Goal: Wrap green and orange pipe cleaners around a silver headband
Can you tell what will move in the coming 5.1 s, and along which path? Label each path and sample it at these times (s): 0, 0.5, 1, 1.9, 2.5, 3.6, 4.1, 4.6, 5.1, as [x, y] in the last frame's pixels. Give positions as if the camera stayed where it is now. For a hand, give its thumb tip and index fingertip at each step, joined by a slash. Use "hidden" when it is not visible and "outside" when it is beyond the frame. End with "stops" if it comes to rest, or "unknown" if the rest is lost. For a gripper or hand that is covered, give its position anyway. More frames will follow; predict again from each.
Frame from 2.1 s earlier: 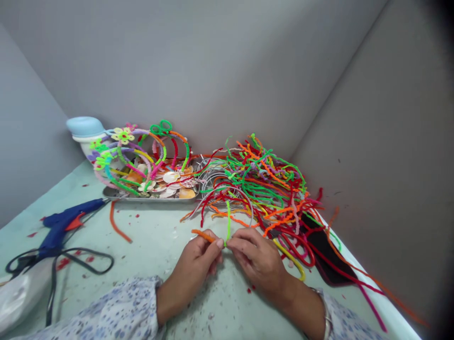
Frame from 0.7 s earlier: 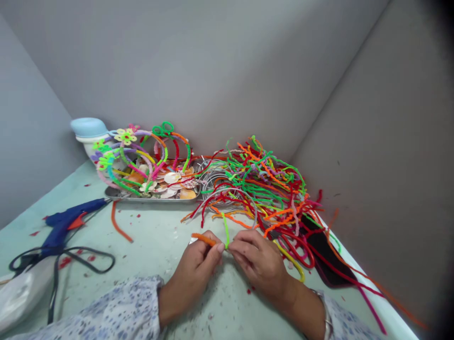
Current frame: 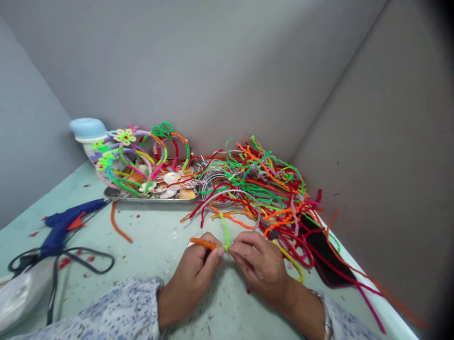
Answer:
silver headband with orange-wrapped end: [230, 218] [231, 221] [231, 219] [228, 216] [232, 218] [233, 227] [234, 232] stops
lime green pipe cleaner: [226, 232] [224, 233] [225, 235] [225, 235] [232, 237] [229, 251] [231, 255] [233, 261] [233, 261]
right hand: [236, 252]/[229, 251] [234, 255]/[226, 249] [234, 254]/[226, 249] [236, 256]/[229, 250] [231, 255]/[231, 246] [234, 255]/[232, 252] [234, 254]/[232, 254] [232, 250]/[232, 256] [234, 246]/[235, 261]

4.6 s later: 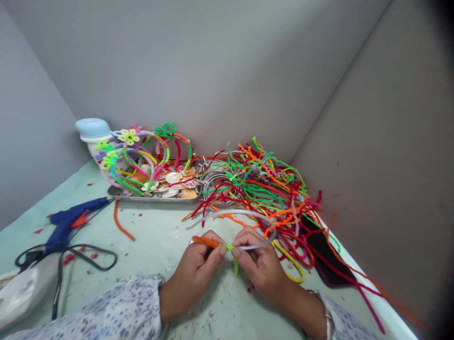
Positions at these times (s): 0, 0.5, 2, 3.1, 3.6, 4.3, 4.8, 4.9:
silver headband with orange-wrapped end: [235, 230] [236, 232] [231, 218] [232, 216] [231, 217] [231, 215] [234, 210] [232, 211]
lime green pipe cleaner: [234, 259] [234, 259] [229, 268] [228, 266] [227, 265] [225, 263] [233, 250] [232, 252]
left hand: [226, 246]/[226, 260] [227, 247]/[228, 261] [225, 236]/[221, 252] [226, 237]/[220, 253] [226, 238]/[219, 252] [226, 236]/[219, 249] [224, 245]/[227, 234] [225, 244]/[229, 237]
right hand: [234, 248]/[233, 254] [235, 244]/[236, 259] [235, 237]/[239, 258] [236, 238]/[236, 245] [235, 239]/[235, 247] [239, 236]/[238, 242] [243, 230]/[242, 237] [241, 231]/[241, 239]

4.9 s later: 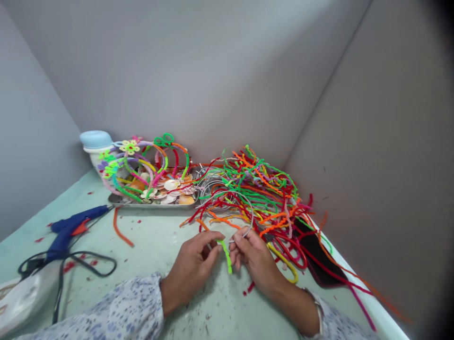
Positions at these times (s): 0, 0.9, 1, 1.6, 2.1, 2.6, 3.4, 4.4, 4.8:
lime green pipe cleaner: [227, 254] [229, 257] [230, 258] [222, 242] [222, 235] [227, 228] [225, 228] [223, 234] [223, 234]
left hand: [220, 247]/[224, 240] [219, 247]/[223, 244] [218, 247]/[222, 245] [221, 246]/[219, 250] [222, 247]/[220, 249] [217, 246]/[221, 236] [220, 246]/[228, 247] [219, 248]/[226, 252] [219, 247]/[225, 250]

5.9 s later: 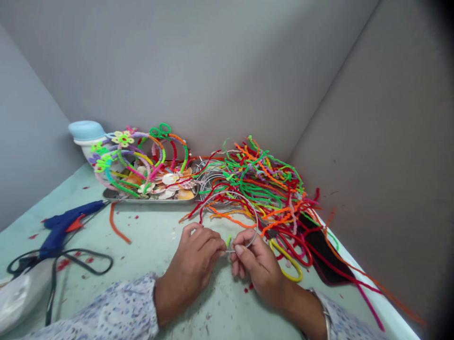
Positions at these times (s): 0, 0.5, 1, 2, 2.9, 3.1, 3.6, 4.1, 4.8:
silver headband with orange-wrapped end: [228, 221] [228, 223] [228, 219] [225, 217] [225, 226] [224, 226] [223, 223] [221, 225] [222, 228]
lime green pipe cleaner: [228, 243] [228, 243] [228, 235] [227, 244] [232, 261] [234, 264] [236, 267] [233, 261] [233, 264]
left hand: [219, 247]/[226, 254] [219, 248]/[227, 252] [219, 243]/[229, 242] [221, 249]/[229, 249] [222, 252]/[233, 249] [222, 251]/[234, 249] [221, 250]/[230, 251] [218, 245]/[224, 246] [219, 248]/[229, 249]
right hand: [238, 245]/[235, 249] [239, 247]/[234, 252] [237, 241]/[234, 243] [242, 237]/[236, 239] [235, 235]/[236, 259] [234, 236]/[232, 256] [232, 236]/[232, 255] [239, 248]/[237, 239] [233, 248]/[229, 244]

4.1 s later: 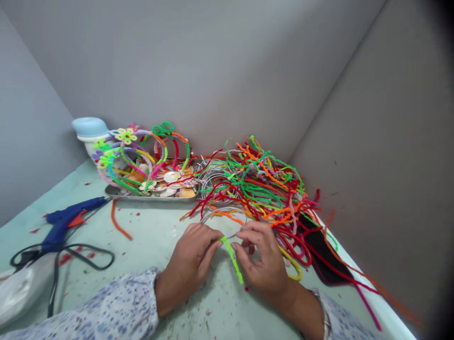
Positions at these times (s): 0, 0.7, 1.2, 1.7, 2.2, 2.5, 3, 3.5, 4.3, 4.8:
lime green pipe cleaner: [233, 259] [233, 262] [234, 245] [234, 238] [234, 233] [233, 235] [232, 233] [229, 230] stops
left hand: [219, 243]/[225, 244] [220, 246]/[230, 247] [221, 246]/[229, 249] [220, 247]/[228, 249] [221, 247]/[229, 251] [221, 247]/[229, 251] [222, 248]/[228, 253] [220, 245]/[225, 247] stops
right hand: [239, 246]/[238, 237] [234, 246]/[230, 242] [231, 245]/[229, 246] [230, 246]/[232, 251] [229, 244]/[234, 251] [232, 243]/[234, 251] [232, 243]/[235, 255] [233, 247]/[233, 245] [233, 246]/[227, 242] [233, 245]/[227, 240]

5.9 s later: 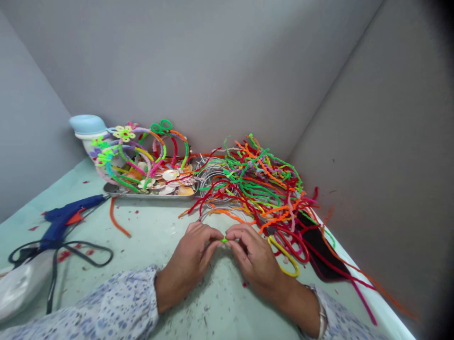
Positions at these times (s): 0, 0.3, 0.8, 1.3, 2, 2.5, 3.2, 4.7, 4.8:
lime green pipe cleaner: [224, 240] [227, 238] [226, 242] [225, 243] [227, 253] [227, 253] [225, 249] [223, 253] [224, 254]
right hand: [232, 241]/[226, 240] [233, 240]/[228, 235] [232, 242]/[227, 243] [231, 240]/[226, 241] [232, 238]/[229, 249] [232, 237]/[228, 248] stops

